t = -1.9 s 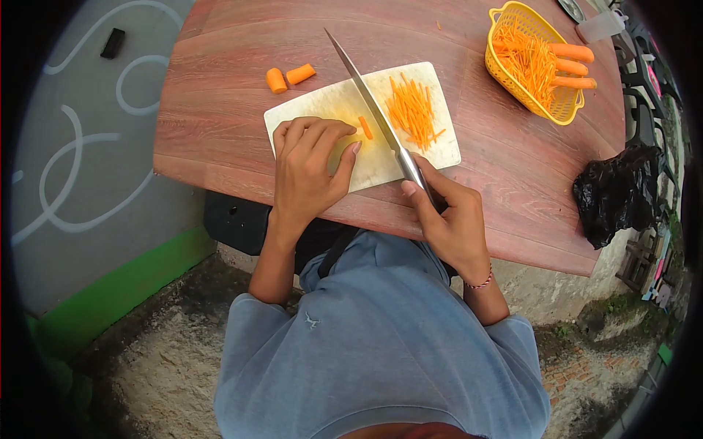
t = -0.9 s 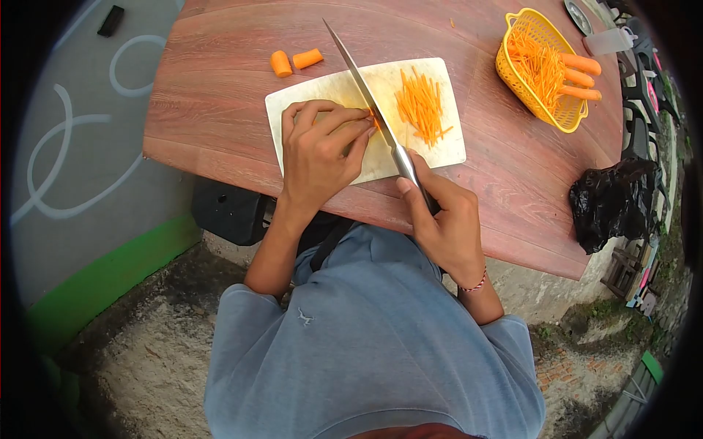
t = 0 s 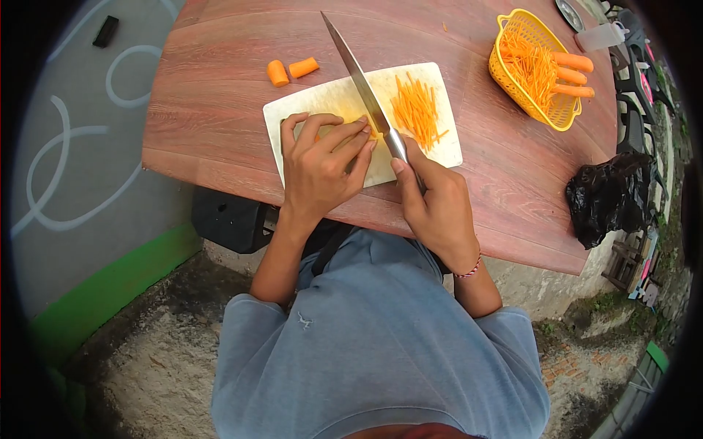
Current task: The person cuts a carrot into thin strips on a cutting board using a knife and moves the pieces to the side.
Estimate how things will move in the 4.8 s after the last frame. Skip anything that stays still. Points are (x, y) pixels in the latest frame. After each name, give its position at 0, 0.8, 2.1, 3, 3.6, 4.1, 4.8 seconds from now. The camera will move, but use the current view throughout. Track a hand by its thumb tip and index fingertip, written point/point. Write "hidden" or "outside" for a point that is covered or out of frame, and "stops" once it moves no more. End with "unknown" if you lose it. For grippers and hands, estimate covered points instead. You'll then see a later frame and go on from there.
large steel kitchen knife: (373, 106) (373, 129) (371, 128) (373, 119) (362, 118) (377, 98) (368, 121)
right hand: (395, 167)/(401, 142) (391, 204)/(403, 168) (388, 200)/(399, 165) (396, 181)/(398, 153) (376, 184)/(388, 151) (395, 160)/(402, 132) (388, 192)/(395, 159)

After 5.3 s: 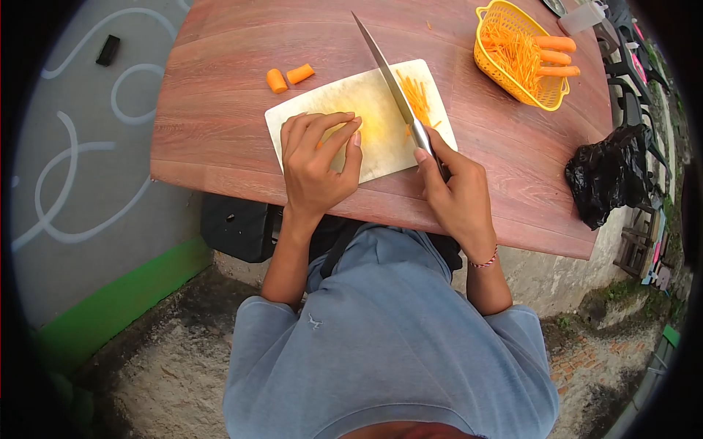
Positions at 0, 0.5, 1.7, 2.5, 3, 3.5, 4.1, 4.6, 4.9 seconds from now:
large steel kitchen knife: (403, 104) (400, 135) (373, 125) (387, 119) (382, 119) (378, 118) (372, 122) (363, 104) (373, 103)
short carrot chunk: hidden hidden (317, 145) (336, 146) (360, 133) (362, 124) stops
left hand: (350, 138)/(358, 123) (411, 154)/(400, 122) (320, 158)/(305, 126) (336, 158)/(331, 139) (360, 145)/(354, 124) (356, 138)/(356, 120) stops
right hand: (417, 156)/(421, 136) (419, 195)/(420, 157) (409, 196)/(408, 164) (409, 188)/(411, 154) (402, 192)/(409, 158) (402, 183)/(405, 153) (392, 192)/(398, 150) (379, 171)/(390, 133) (396, 164)/(398, 137)

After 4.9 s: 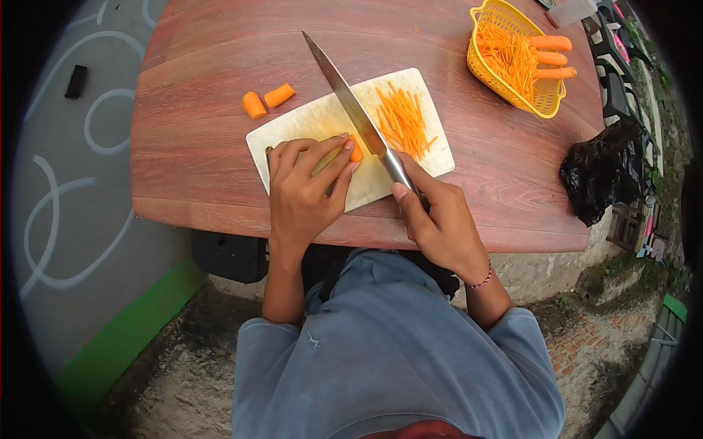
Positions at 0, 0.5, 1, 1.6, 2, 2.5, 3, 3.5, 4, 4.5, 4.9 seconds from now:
large steel kitchen knife: (365, 126) (362, 143) (357, 142) (361, 138) (358, 143) (352, 152) (349, 146) (349, 127) (360, 145) (349, 146) (342, 130)
left hand: (347, 165)/(351, 144) (347, 165)/(349, 146) (346, 165)/(350, 145) (345, 165)/(349, 147) (345, 166)/(348, 148) (341, 168)/(344, 154) (339, 170)/(344, 154) (342, 167)/(347, 151) (345, 166)/(347, 151) (336, 172)/(341, 157) (340, 171)/(343, 156)
right hand: (395, 193)/(394, 161) (390, 217)/(393, 173) (378, 219)/(387, 175) (391, 201)/(389, 163) (386, 215)/(388, 171) (373, 228)/(385, 182) (368, 223)/(379, 177) (370, 193)/(379, 150) (383, 217)/(390, 173) (367, 226)/(381, 181) (356, 204)/(370, 160)

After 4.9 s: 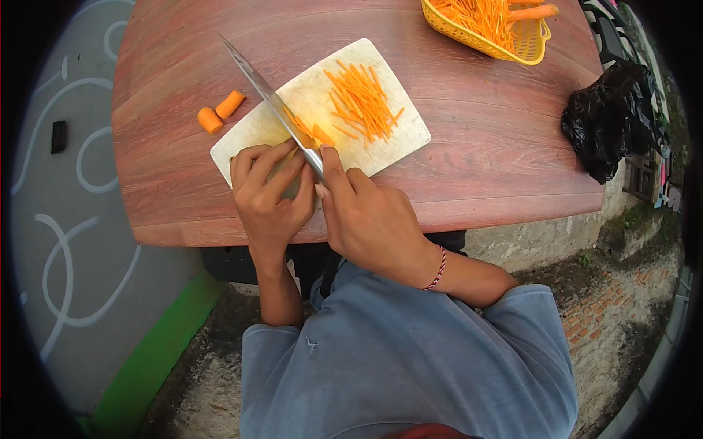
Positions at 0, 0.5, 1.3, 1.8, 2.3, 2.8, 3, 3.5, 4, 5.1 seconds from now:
large steel kitchen knife: (291, 125) (301, 140) (292, 136) (292, 126) (299, 146) (301, 146) (297, 142) (292, 128) (299, 144) (291, 133)
right hand: (322, 199)/(329, 150) (339, 214)/(339, 161) (339, 226)/(331, 166) (323, 197)/(324, 146) (337, 227)/(339, 168) (346, 234)/(341, 171) (346, 233)/(338, 171) (322, 199)/(326, 147) (341, 230)/(339, 167) (327, 213)/(325, 158)

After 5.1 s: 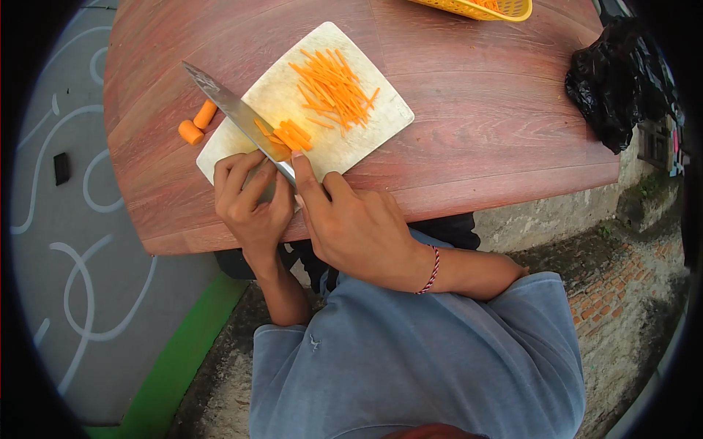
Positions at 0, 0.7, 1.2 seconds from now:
large steel kitchen knife: (260, 134) (277, 145) (270, 149)
right hand: (310, 210)/(299, 154) (325, 214)/(318, 158) (319, 224)/(312, 166)

